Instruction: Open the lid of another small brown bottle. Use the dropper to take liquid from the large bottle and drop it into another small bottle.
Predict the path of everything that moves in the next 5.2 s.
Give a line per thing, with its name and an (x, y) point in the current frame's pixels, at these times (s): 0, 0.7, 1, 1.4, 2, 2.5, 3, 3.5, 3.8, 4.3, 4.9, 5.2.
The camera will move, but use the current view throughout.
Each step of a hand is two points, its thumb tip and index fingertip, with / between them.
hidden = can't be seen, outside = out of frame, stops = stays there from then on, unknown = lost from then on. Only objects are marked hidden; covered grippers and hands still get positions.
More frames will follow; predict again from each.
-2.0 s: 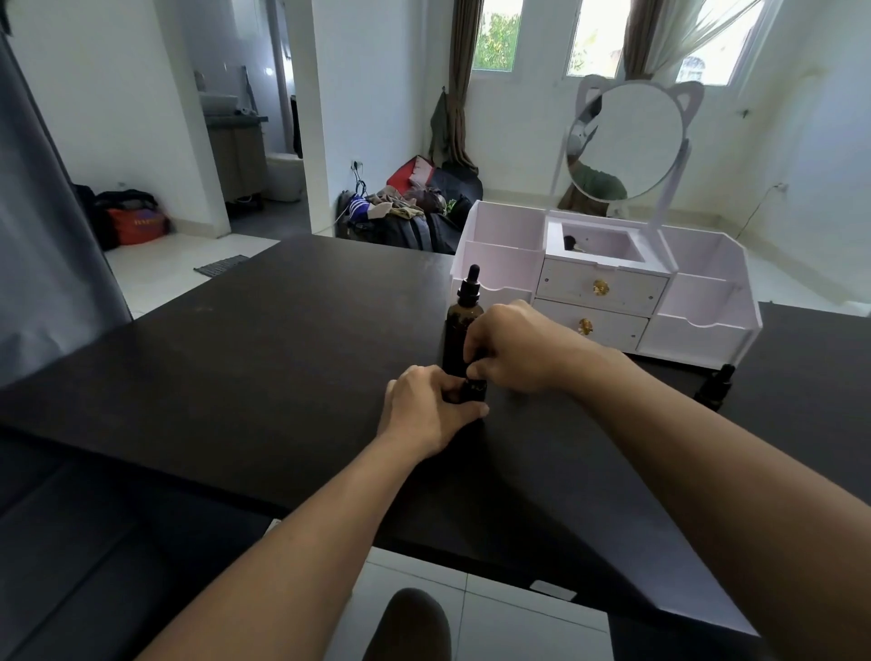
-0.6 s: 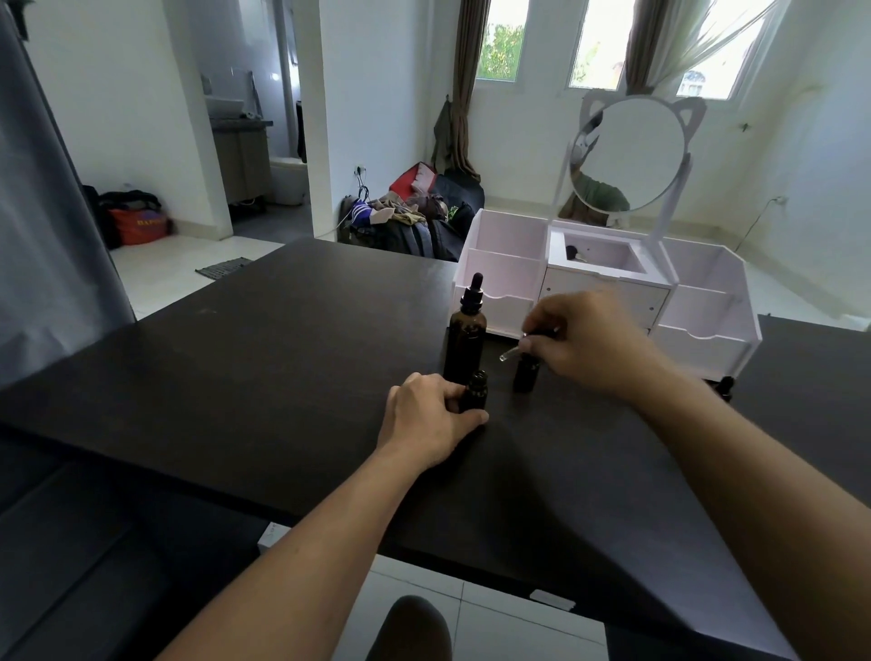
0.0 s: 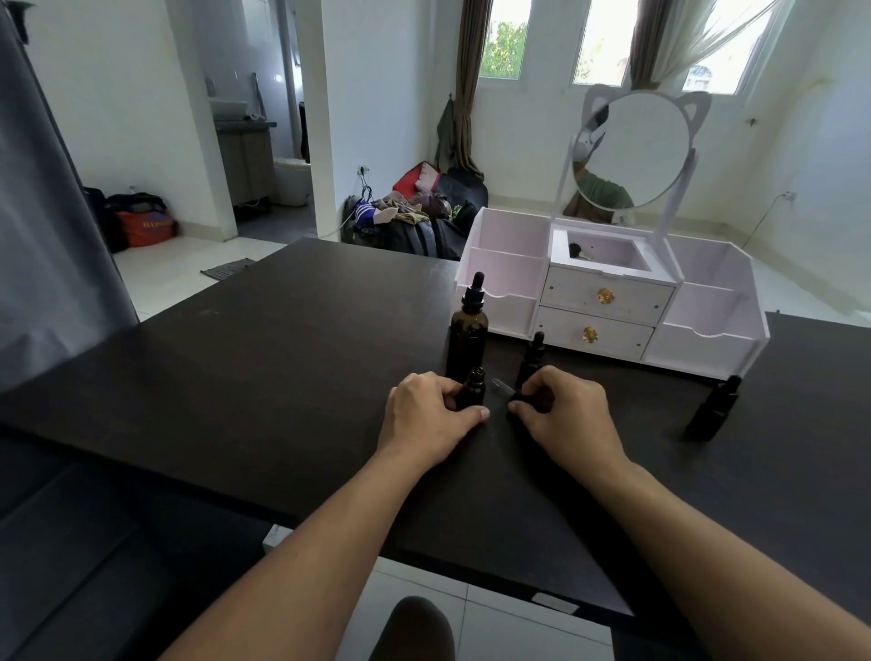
small black dropper cap: (524, 398) (520, 403) (509, 395) (504, 393) stops
large dropper with black cap: (474, 293) (474, 293) (474, 293) (474, 293) (474, 296) (475, 295) (489, 246) (512, 226) (503, 268) (495, 286) (497, 273) (510, 215)
left hand: (487, 403)/(466, 390) (488, 404)/(466, 388) (485, 402)/(466, 386) (485, 403)/(464, 387) (478, 398)/(457, 379) (487, 389)/(463, 375) (484, 382)/(472, 377) stops
right hand: (511, 406)/(521, 391) (508, 415)/(524, 395) (505, 404)/(514, 391) (498, 404)/(511, 385) (471, 272)/(481, 267) (472, 268)/(470, 272) (486, 220)/(481, 225) (510, 193)/(505, 198) (500, 240)/(493, 245) (493, 257)/(488, 259) (494, 246)/(488, 251) (509, 183)/(504, 191)

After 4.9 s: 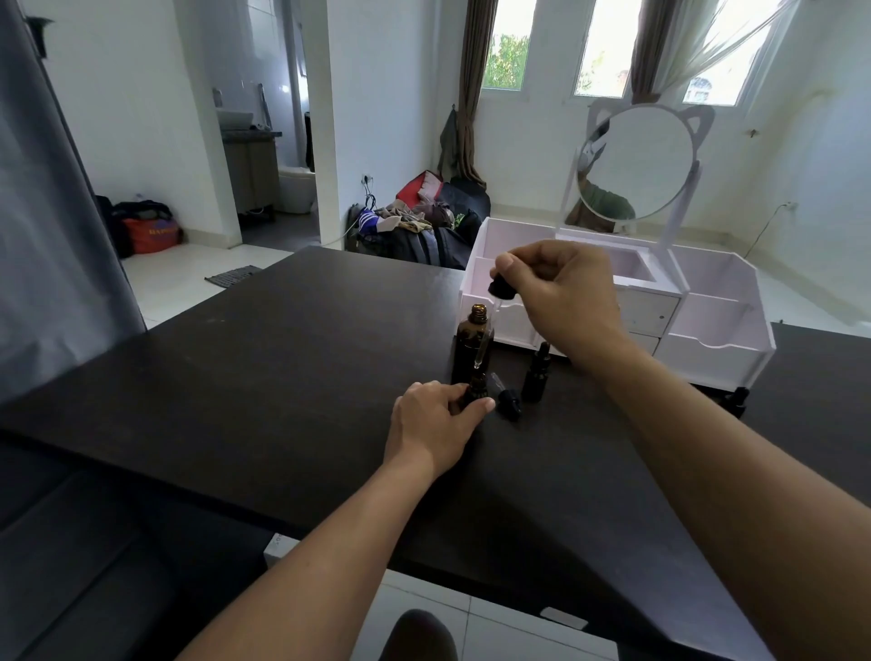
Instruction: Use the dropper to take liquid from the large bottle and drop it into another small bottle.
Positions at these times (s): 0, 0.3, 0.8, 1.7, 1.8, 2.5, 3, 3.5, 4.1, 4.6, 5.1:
large dropper with black cap: (504, 284) (516, 227) (488, 263) (489, 276) (491, 269) (502, 279) (495, 302) (497, 298) (508, 232) (486, 281) (487, 281)
right hand: (501, 256)/(494, 261) (515, 195)/(511, 202) (482, 237)/(478, 245) (485, 251)/(479, 259) (487, 245)/(481, 253) (497, 250)/(492, 254) (490, 273)/(486, 278) (491, 270)/(487, 274) (505, 203)/(502, 206) (485, 259)/(476, 266) (483, 258)/(476, 263)

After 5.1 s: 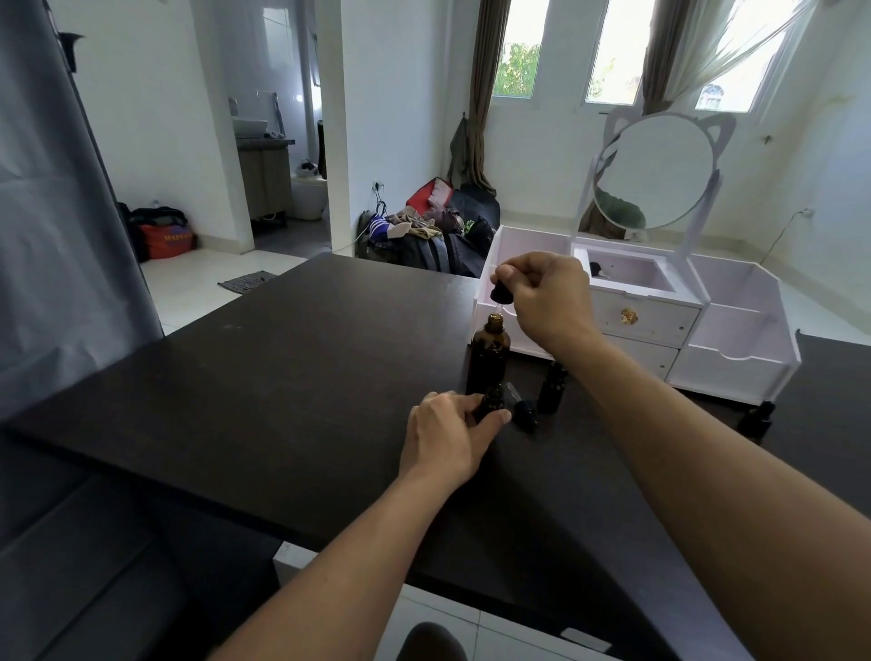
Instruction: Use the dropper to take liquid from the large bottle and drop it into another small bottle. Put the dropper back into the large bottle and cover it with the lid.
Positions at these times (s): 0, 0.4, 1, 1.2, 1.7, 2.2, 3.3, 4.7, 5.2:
small black dropper cap: (524, 414) (524, 414) (524, 414) (524, 414) (524, 414) (524, 414) (524, 414) (533, 403) (542, 366)
large dropper with black cap: (504, 290) (524, 243) (521, 289) (517, 303) (520, 311) (521, 315) (516, 265) (496, 313) (496, 313)
left hand: (505, 405)/(487, 394) (505, 403)/(491, 416) (506, 402)/(494, 411) (506, 402)/(494, 405) stops
right hand: (501, 268)/(493, 273) (522, 216)/(517, 218) (513, 260)/(512, 266) (511, 273)/(509, 278) (511, 281)/(511, 294) (514, 284)/(512, 294) (514, 236)/(511, 245) (527, 408)/(535, 388) (540, 370)/(529, 354)

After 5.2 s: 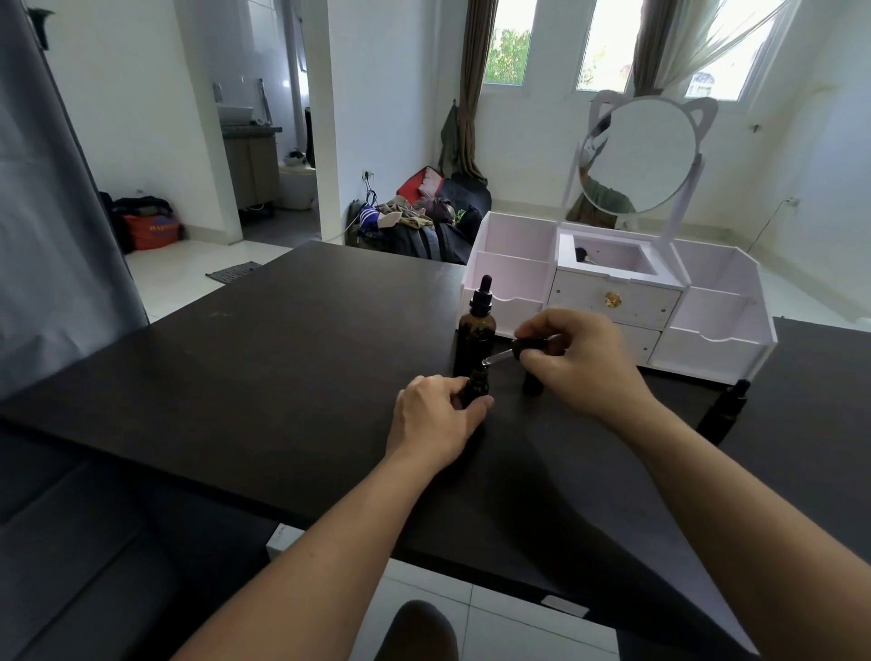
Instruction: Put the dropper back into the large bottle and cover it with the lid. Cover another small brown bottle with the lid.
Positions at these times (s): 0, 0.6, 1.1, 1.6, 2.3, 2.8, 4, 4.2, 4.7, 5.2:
small brown glass bottle: (475, 390) (475, 392) (474, 393) (474, 393) (471, 394) (473, 393) (479, 394) (483, 396) (562, 410) (605, 397)
small black dropper cap: (527, 348) (482, 359) (479, 366) (481, 367) (481, 370) (480, 368) (483, 368) (489, 369) (567, 384) (613, 369)
left hand: (490, 391)/(476, 384) (491, 394)/(474, 386) (489, 393)/(472, 393) (490, 393)/(475, 389) (488, 394)/(473, 393) (489, 393)/(472, 390) (498, 399)/(474, 394) (498, 401)/(475, 393) (576, 416)/(553, 406) (618, 402)/(590, 395)
right hand: (525, 351)/(514, 336) (493, 361)/(465, 337) (476, 367)/(470, 352) (473, 366)/(471, 354) (477, 371)/(484, 357) (472, 366)/(475, 352) (527, 430)/(522, 394) (548, 447)/(544, 405) (600, 484)/(596, 426) (726, 514)/(695, 441)

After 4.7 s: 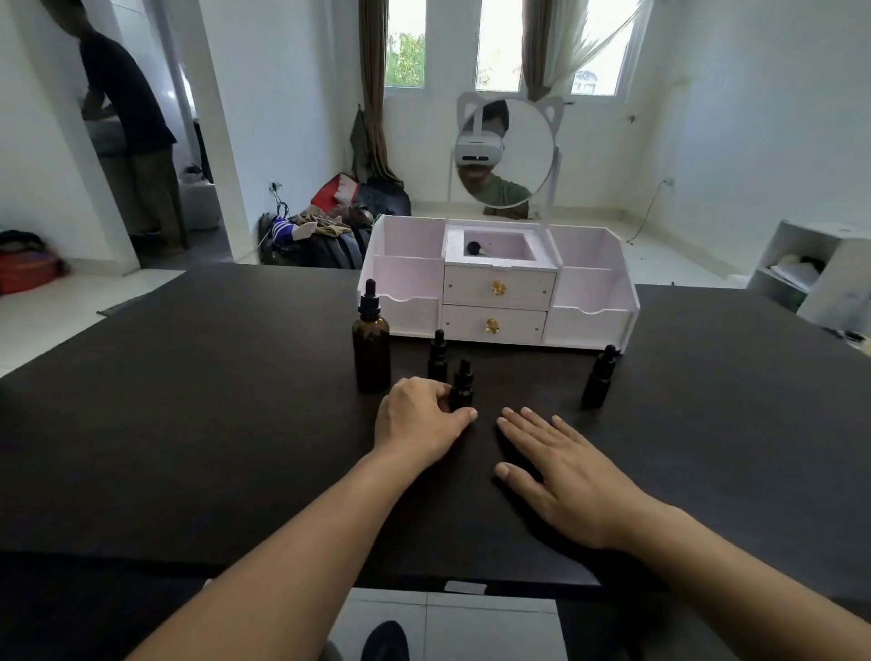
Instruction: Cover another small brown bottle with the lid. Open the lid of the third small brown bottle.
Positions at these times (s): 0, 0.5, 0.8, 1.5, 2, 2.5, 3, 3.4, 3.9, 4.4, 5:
small brown glass bottle: (461, 399) (502, 380) stops
small black dropper cap: (464, 373) (506, 353) stops
small brown glass bottle: (596, 390) (596, 390) (596, 390) (596, 390) (599, 387) (583, 404) (504, 415) (414, 409) (384, 406) stops
small black dropper cap: (606, 360) (606, 360) (606, 360) (606, 360) (607, 360) (590, 377) (508, 386) (415, 381) (387, 374) stops
left hand: (475, 403)/(456, 397) (513, 383)/(491, 380) (515, 384)/(491, 388) (592, 410)/(565, 384) (619, 388)/(588, 367) (599, 410)/(579, 400) (519, 422)/(501, 409) (433, 414)/(410, 399) (407, 413)/(381, 421) (405, 414)/(375, 419) (407, 415)/(387, 412)
right hand: (497, 464)/(493, 409) (591, 470)/(578, 408) (585, 453)/(607, 403) (649, 399)/(679, 376) (646, 390)/(679, 369) (646, 390)/(676, 373) (555, 431)/(560, 388) (468, 450)/(462, 406) (387, 390)/(391, 355) (369, 383)/(382, 376) (362, 377)/(382, 369)

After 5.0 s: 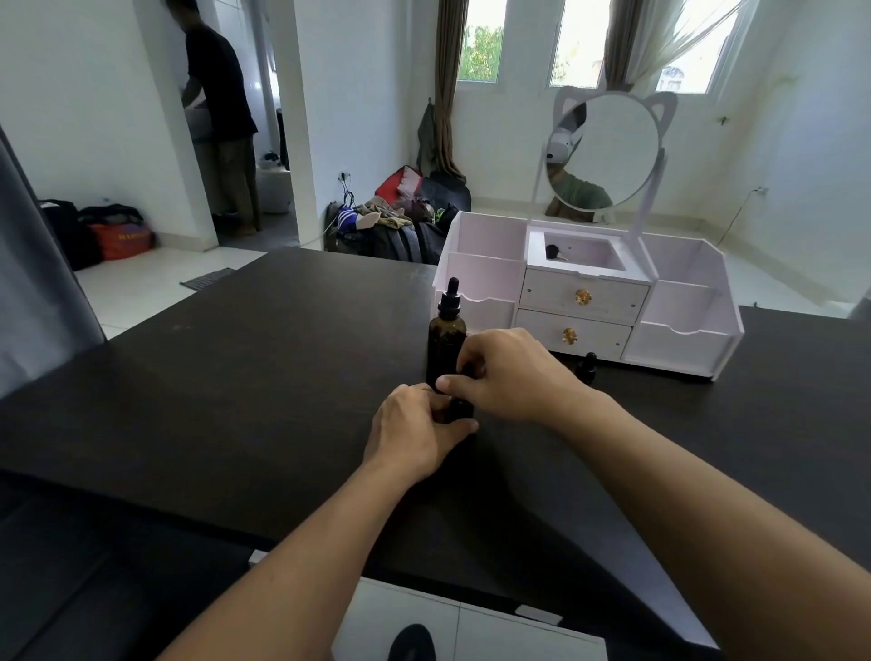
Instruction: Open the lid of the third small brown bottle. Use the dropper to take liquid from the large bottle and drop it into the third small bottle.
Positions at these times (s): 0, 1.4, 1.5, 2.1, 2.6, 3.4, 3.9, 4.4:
large dropper with black cap: (450, 298) (450, 298) (450, 298) (450, 298) (449, 306) (453, 274) (476, 207) (480, 286)
small black dropper cap: (464, 377) (545, 399) (543, 399) (544, 401) (530, 407) stops
left hand: (476, 420)/(455, 414) (472, 409)/(454, 399) (474, 411)/(458, 401) (481, 414)/(452, 404) (469, 410)/(445, 389) (471, 407)/(451, 396) stops
right hand: (438, 377)/(457, 371) (535, 399)/(543, 387) (534, 396)/(543, 390) (527, 395)/(545, 386) (433, 280)/(448, 283) (445, 248)/(442, 256) (468, 170)/(465, 177) (467, 256)/(465, 267)

